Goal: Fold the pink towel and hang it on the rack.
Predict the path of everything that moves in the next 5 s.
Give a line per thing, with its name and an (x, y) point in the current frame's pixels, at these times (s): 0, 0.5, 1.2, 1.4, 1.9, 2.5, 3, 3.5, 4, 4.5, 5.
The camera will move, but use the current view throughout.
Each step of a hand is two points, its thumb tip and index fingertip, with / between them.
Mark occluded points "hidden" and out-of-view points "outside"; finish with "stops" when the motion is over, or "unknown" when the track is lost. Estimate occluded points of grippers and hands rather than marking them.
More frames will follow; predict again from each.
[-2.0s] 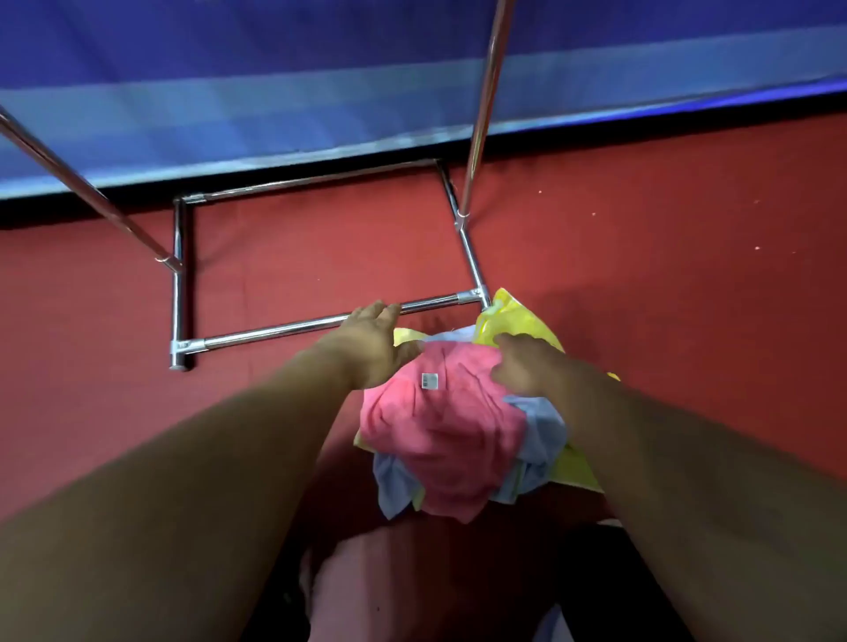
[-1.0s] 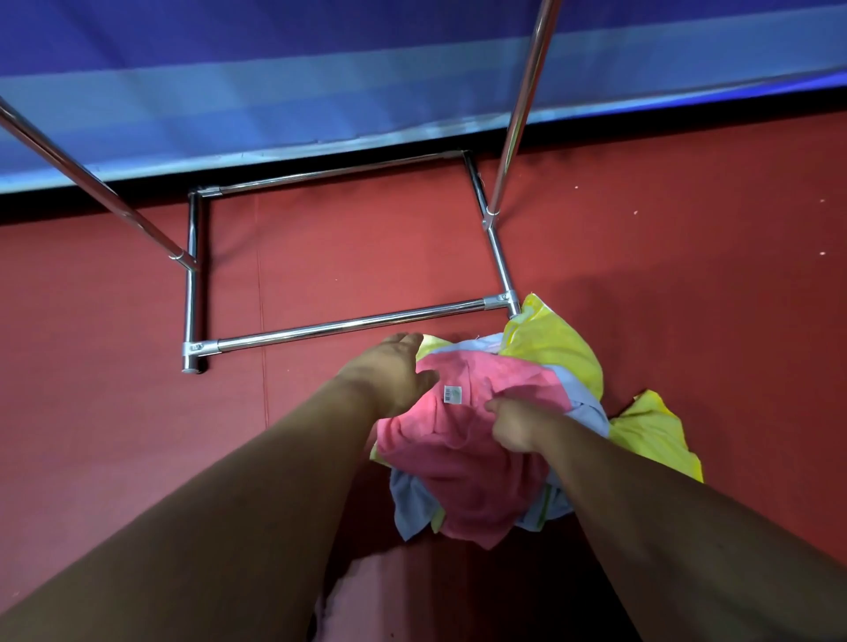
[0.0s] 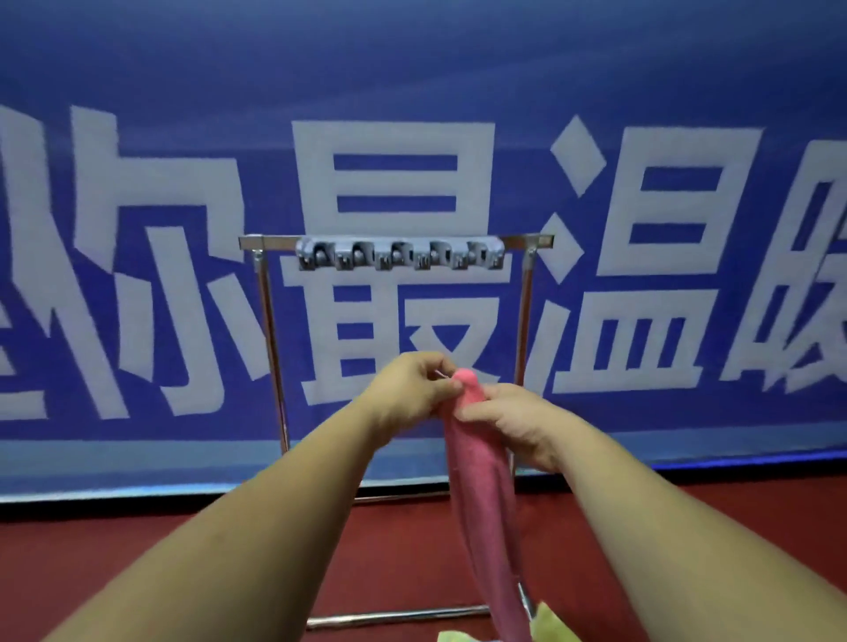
pink towel: (483, 510) (421, 497) (412, 458) (423, 450) (429, 449) (418, 450) (407, 452) (417, 473) (417, 464) (407, 465) (433, 466)
left hand: (456, 391)/(458, 392) (401, 292)/(402, 304) (398, 308)/(400, 324) (404, 294)/(396, 302) (375, 269)/(378, 282) (345, 269)/(347, 281) (330, 286)/(334, 296) (352, 321)/(359, 335) (361, 333)/(377, 337) (399, 312)/(398, 315) (413, 331)/(410, 317)
right hand: (456, 417)/(441, 410) (423, 340)/(418, 335) (410, 327)/(407, 324) (412, 332)/(417, 328) (452, 361)/(463, 374) (439, 330)/(448, 344) (497, 368)/(505, 386) (482, 318)/(467, 304) (448, 313)/(444, 303) (418, 310)/(420, 312) (408, 311)/(427, 323)

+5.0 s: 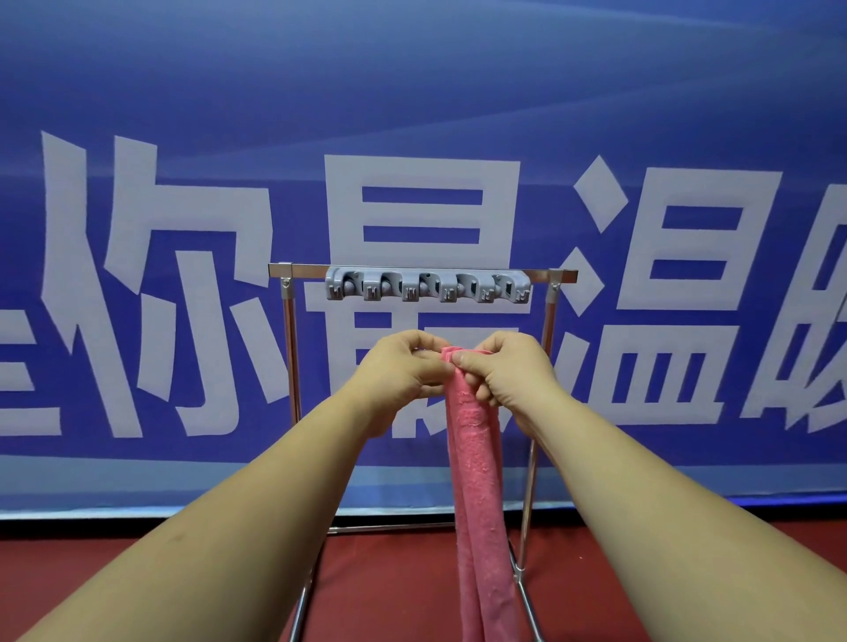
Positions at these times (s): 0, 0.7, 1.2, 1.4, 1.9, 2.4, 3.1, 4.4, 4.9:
pink towel: (480, 516) (424, 499) (430, 492) (446, 489) (443, 492) (425, 495) (451, 502) (457, 551) (467, 554)
left hand: (454, 373)/(449, 358) (389, 348)/(397, 334) (365, 348)/(368, 339) (368, 346)/(371, 342) (376, 338)/(379, 334) (380, 331)/(383, 331) (377, 350)/(382, 346) (432, 430)/(445, 417) (460, 421)/(455, 414)
right hand: (449, 353)/(467, 365) (488, 389)/(504, 398) (478, 345)/(482, 340) (476, 334)/(482, 326) (495, 328)/(490, 318) (505, 343)/(495, 332) (506, 336)/(499, 331) (488, 445)/(465, 436) (464, 417)/(473, 427)

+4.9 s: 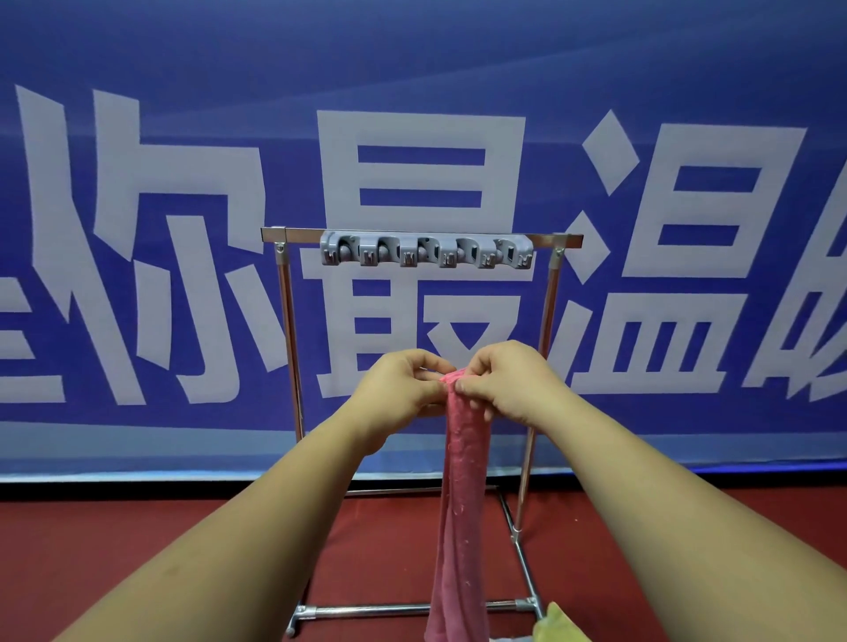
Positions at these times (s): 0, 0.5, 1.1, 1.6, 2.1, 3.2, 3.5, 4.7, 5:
pink towel: (462, 516) (454, 512) (443, 489) (440, 494) (437, 500) (477, 480) (484, 476) (475, 489) (481, 488)
left hand: (457, 386)/(452, 379) (439, 385)/(443, 371) (409, 355)/(420, 338) (421, 357)/(427, 336) (442, 395)/(453, 363) (460, 426)/(453, 396) (472, 435)/(471, 431) (450, 389)/(447, 354) (446, 426)/(444, 371)
right hand: (461, 383)/(470, 393) (451, 377)/(475, 393) (461, 343)/(473, 334) (458, 337)/(460, 324) (456, 329)/(459, 312) (494, 280)/(496, 269) (518, 276)/(522, 266) (473, 413)/(464, 402) (491, 415)/(470, 397)

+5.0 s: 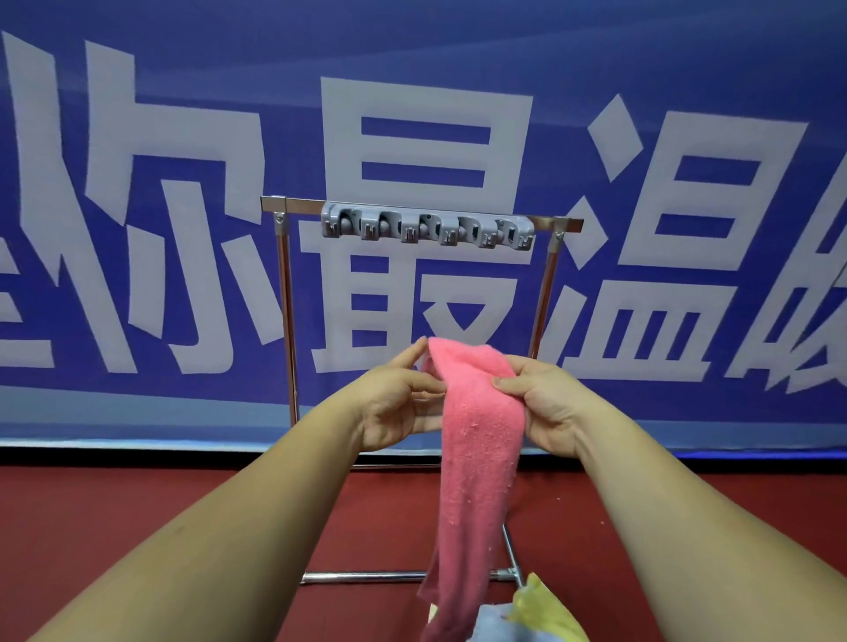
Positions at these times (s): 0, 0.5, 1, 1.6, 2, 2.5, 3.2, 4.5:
pink towel: (476, 457) (465, 447) (483, 461) (469, 431) (465, 435) (474, 390) (371, 283) (337, 297)
left hand: (445, 396)/(443, 344) (459, 383)/(450, 354) (472, 386)/(468, 386) (460, 363)/(465, 350) (448, 378)/(452, 342) (382, 303)/(386, 344) (360, 251)/(377, 246) (322, 226)/(333, 220)
right hand: (488, 388)/(468, 370) (492, 374)/(478, 368) (492, 359)/(483, 364) (486, 367)/(469, 368) (480, 397)/(468, 401) (456, 296)/(446, 304) (390, 248)/(383, 248) (329, 219)/(327, 227)

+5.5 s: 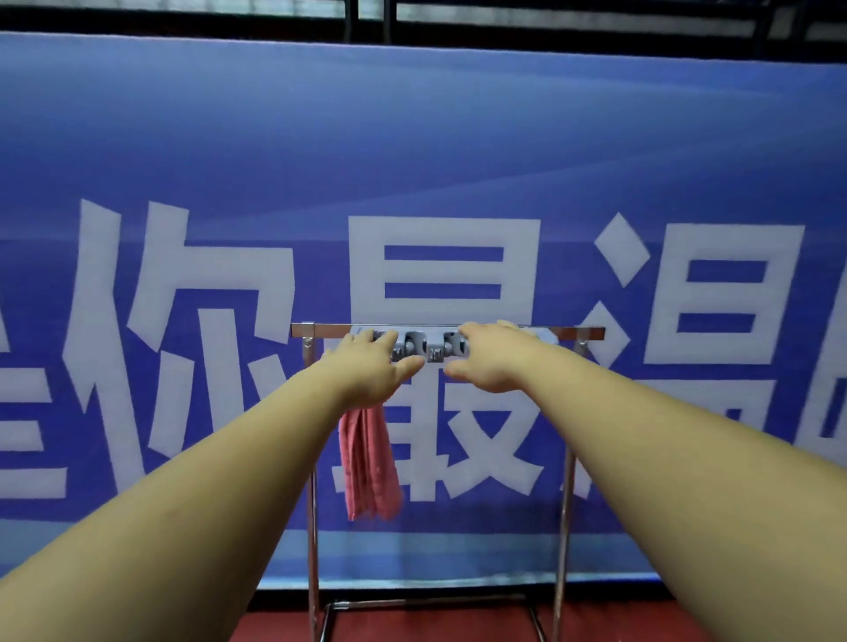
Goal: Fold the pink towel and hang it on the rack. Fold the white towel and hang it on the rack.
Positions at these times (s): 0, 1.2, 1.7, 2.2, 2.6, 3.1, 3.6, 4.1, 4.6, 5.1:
left hand: (420, 355)/(396, 332) (551, 634)/(513, 580) outside outside outside outside outside outside outside outside
right hand: (447, 362)/(463, 343) outside/(620, 611) outside outside outside outside outside outside outside outside

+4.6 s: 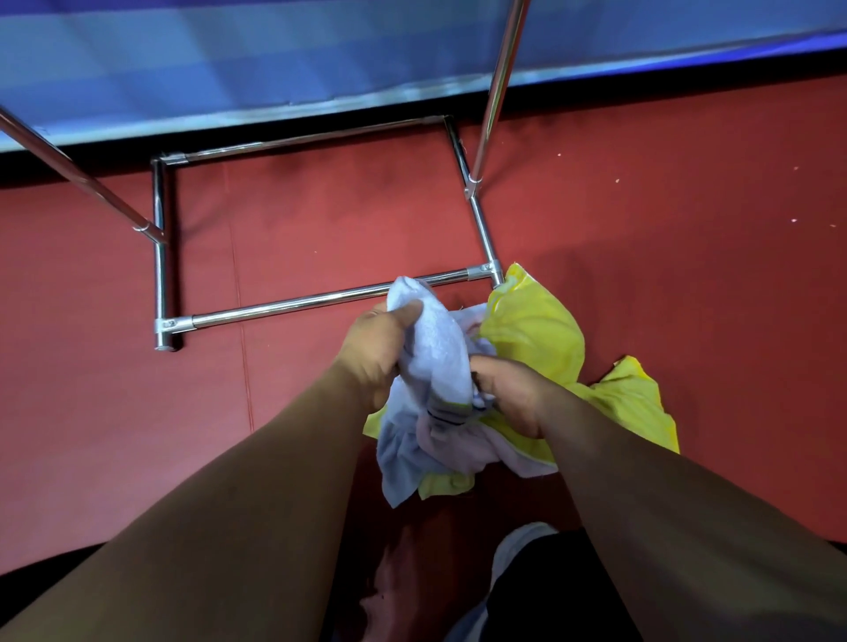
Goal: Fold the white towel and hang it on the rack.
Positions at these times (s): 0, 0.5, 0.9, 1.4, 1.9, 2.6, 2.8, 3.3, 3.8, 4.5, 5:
white towel with stripes: (437, 357) (408, 340) (426, 341) (428, 360) (447, 330) hidden hidden hidden hidden hidden hidden
left hand: (416, 308)/(425, 315) (363, 274)/(372, 288) (397, 308)/(407, 298) (369, 336)/(361, 330) (460, 244)/(439, 253) unknown
right hand: (465, 370)/(476, 383) (461, 370)/(462, 374) (427, 375)/(425, 371) (447, 339)/(445, 347) (484, 186)/(446, 192) unknown

